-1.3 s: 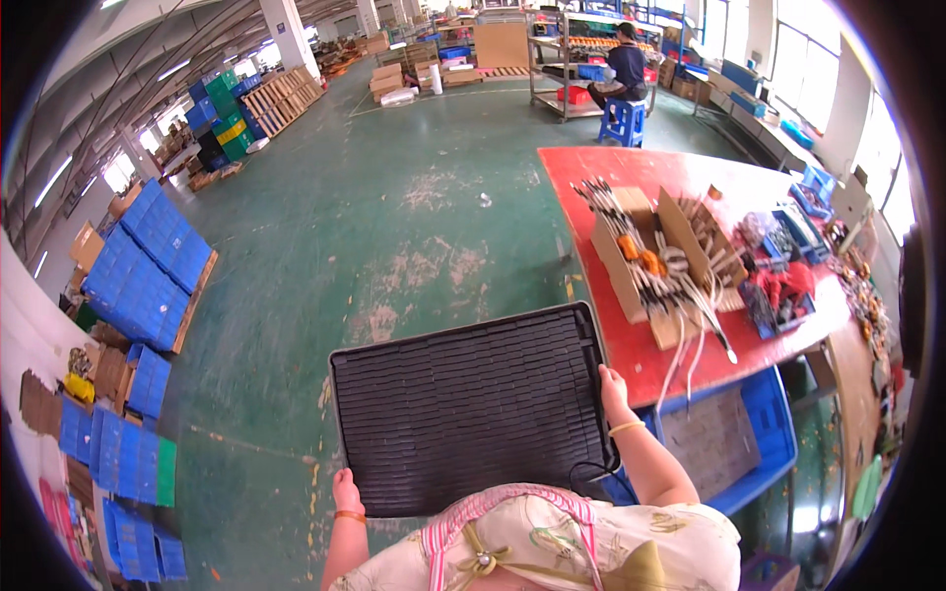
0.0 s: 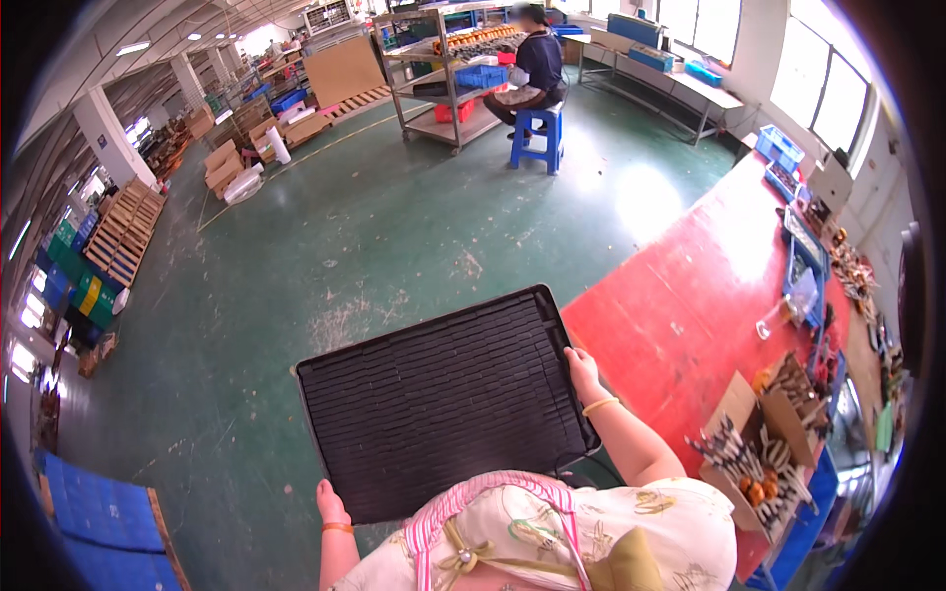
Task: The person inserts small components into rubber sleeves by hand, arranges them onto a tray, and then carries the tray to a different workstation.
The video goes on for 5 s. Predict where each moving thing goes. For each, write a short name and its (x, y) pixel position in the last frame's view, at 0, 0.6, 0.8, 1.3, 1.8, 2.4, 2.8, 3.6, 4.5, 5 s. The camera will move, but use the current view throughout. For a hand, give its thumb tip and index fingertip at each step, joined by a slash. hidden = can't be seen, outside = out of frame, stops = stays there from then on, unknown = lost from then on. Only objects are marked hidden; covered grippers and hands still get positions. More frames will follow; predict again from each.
black ribbed plastic tray: (443, 403) (464, 257) (487, 222) (534, 161) (593, 143) (643, 127) (677, 122) (704, 111) (710, 109) (711, 108)
left hand: (322, 474)/(325, 473) (349, 262)/(351, 267) (382, 219)/(385, 225) (453, 143)/(453, 149) (529, 111)/(530, 117) (592, 98)/(592, 103) (635, 93)/(635, 98) (667, 88)/(666, 92) (680, 96)/(678, 101) (694, 101)/(693, 105)
right hand: (565, 346)/(564, 351) (568, 259)/(565, 268) (576, 229)/(577, 239) (606, 176)/(606, 184) (646, 166)/(645, 173) (689, 148)/(688, 154) (717, 145)/(716, 149) (739, 127)/(737, 131) (738, 112)/(738, 118) (730, 109)/(731, 113)

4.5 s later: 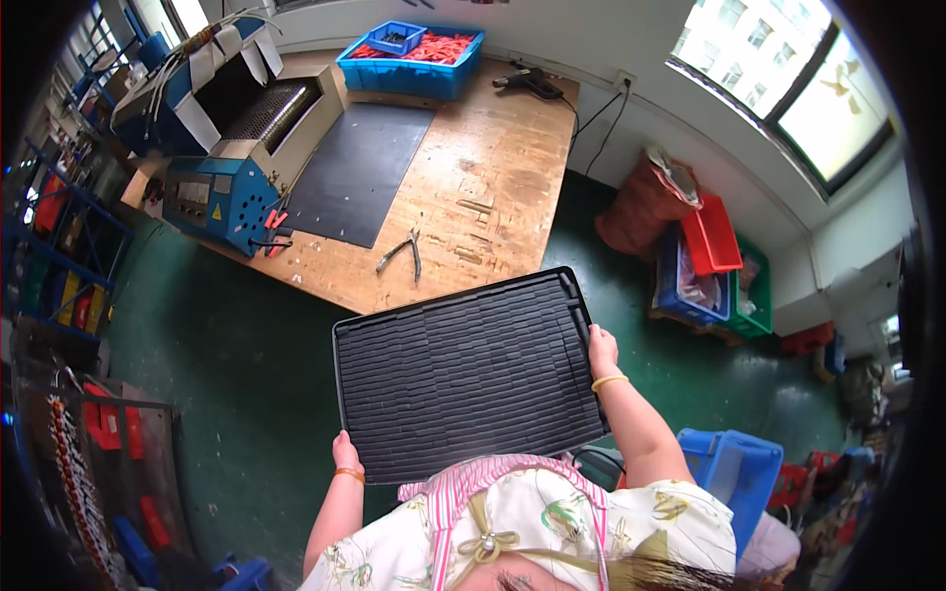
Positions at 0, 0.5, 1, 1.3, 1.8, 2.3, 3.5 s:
black ribbed plastic tray: (466, 375) (472, 327) (490, 286) (486, 268) (470, 224) (467, 250) outside
black heat gun: (531, 81) (531, 81) (531, 81) (531, 81) (531, 81) (531, 81) (565, 72)
left hand: (341, 428)/(345, 428) (391, 433)/(397, 435) (436, 407)/(440, 410) (439, 397)/(445, 396) (439, 347)/(442, 345) (443, 357)/(441, 358) outside
right hand: (592, 323)/(590, 329) (550, 236)/(555, 243) (547, 199)/(553, 198) (527, 183)/(540, 182) (490, 144)/(502, 144) (545, 115)/(547, 103) (585, 105)/(581, 99)

